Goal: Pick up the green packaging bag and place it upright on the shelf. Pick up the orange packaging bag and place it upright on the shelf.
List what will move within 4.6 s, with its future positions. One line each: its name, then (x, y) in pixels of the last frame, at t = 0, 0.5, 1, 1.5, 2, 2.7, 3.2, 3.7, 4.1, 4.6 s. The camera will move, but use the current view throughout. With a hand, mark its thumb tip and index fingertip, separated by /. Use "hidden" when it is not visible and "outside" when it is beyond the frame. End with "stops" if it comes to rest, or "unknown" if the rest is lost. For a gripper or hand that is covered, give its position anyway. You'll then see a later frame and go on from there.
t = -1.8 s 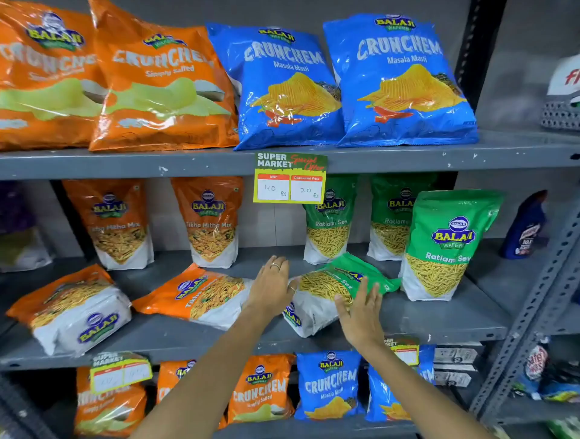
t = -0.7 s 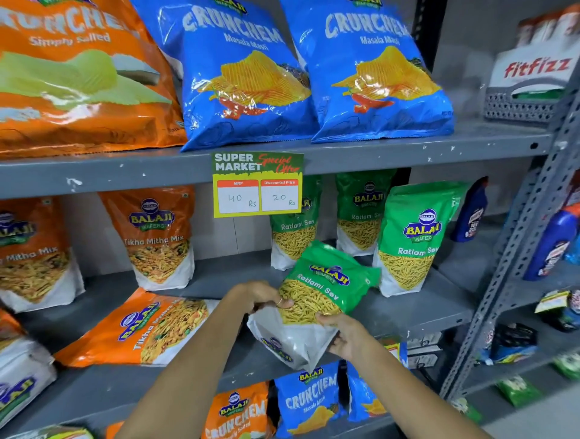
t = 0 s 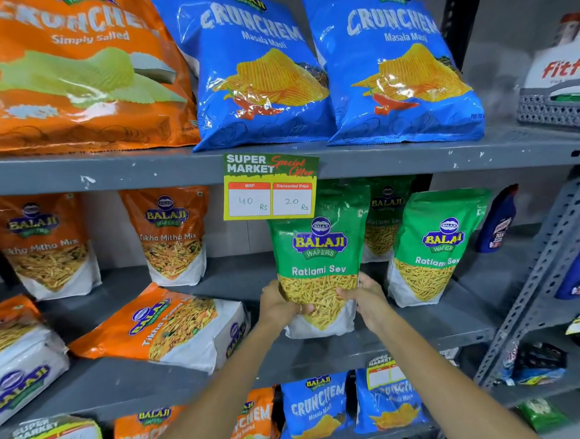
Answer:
orange Tikha Mitha Mix bag: (168, 329) (168, 329) (168, 329) (168, 329) (168, 329) (178, 327) (166, 318) (158, 305) (151, 275) (129, 284)
left hand: (318, 310)/(295, 288) (324, 296)/(301, 270) (300, 215)/(292, 209) (214, 265)/(223, 259) (171, 322)/(164, 324) (174, 327)/(158, 344) (161, 331)/(145, 325) (143, 320)/(129, 310) (129, 285)/(126, 272) (94, 238)/(86, 232)
right hand: (334, 295)/(335, 278) (343, 264)/(343, 252) (371, 213)/(368, 211) (332, 236)/(326, 233) (238, 265)/(233, 266) (199, 305)/(220, 309) (204, 308)/(212, 315) (199, 309)/(210, 308) (181, 309)/(195, 301) (160, 237)/(164, 233)

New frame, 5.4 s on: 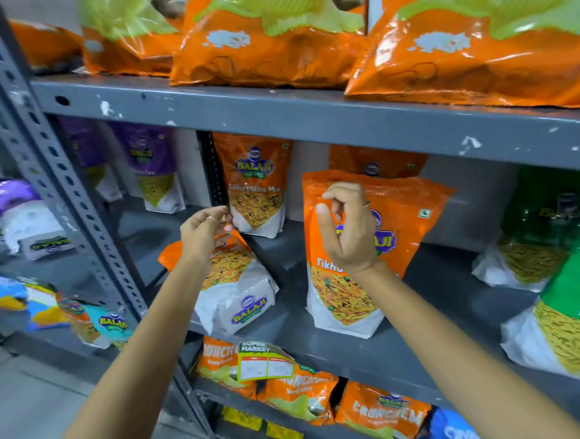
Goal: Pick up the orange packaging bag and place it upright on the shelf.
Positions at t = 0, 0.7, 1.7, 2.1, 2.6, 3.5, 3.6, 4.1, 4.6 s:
orange Tikha Mitha Mix bag: (227, 281) (224, 278) (212, 233) (218, 230) (213, 226) (229, 223) (229, 222) (216, 232) (216, 232)
left hand: (217, 221)/(229, 211) (203, 271)/(193, 272) (195, 246)/(182, 234) (186, 223)/(189, 212) (164, 163)/(158, 160) (196, 248)/(207, 246) (195, 245)/(207, 246) (212, 254)/(206, 261) (335, 318)/(326, 288)
right hand: (321, 200)/(326, 191) (237, 252)/(248, 262) (225, 252)/(238, 245) (220, 255)/(239, 236) (249, 172)/(251, 170) (231, 279)/(243, 261) (230, 280)/(242, 263) (281, 283)/(286, 274) (354, 315)/(385, 300)

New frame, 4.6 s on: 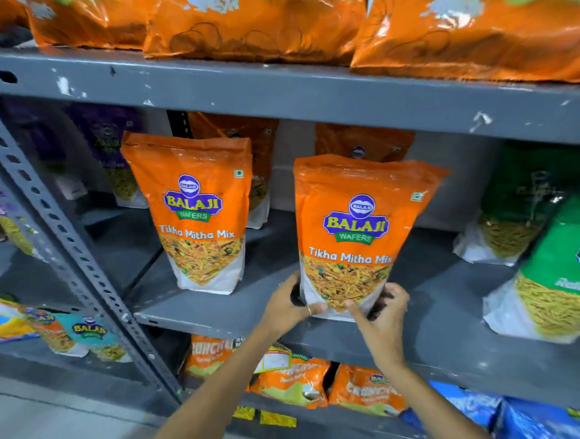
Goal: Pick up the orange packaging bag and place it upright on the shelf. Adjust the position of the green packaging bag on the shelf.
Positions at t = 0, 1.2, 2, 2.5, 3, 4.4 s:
green Ratlami Sev bag: (544, 281) (544, 281) outside outside outside outside
left hand: (330, 305)/(319, 276) (361, 288)/(342, 277) (516, 334)/(479, 299) (524, 330)/(498, 316) outside outside
right hand: (348, 301)/(378, 284) (465, 306)/(472, 304) (572, 332)/(575, 315) (572, 338)/(575, 323) outside outside

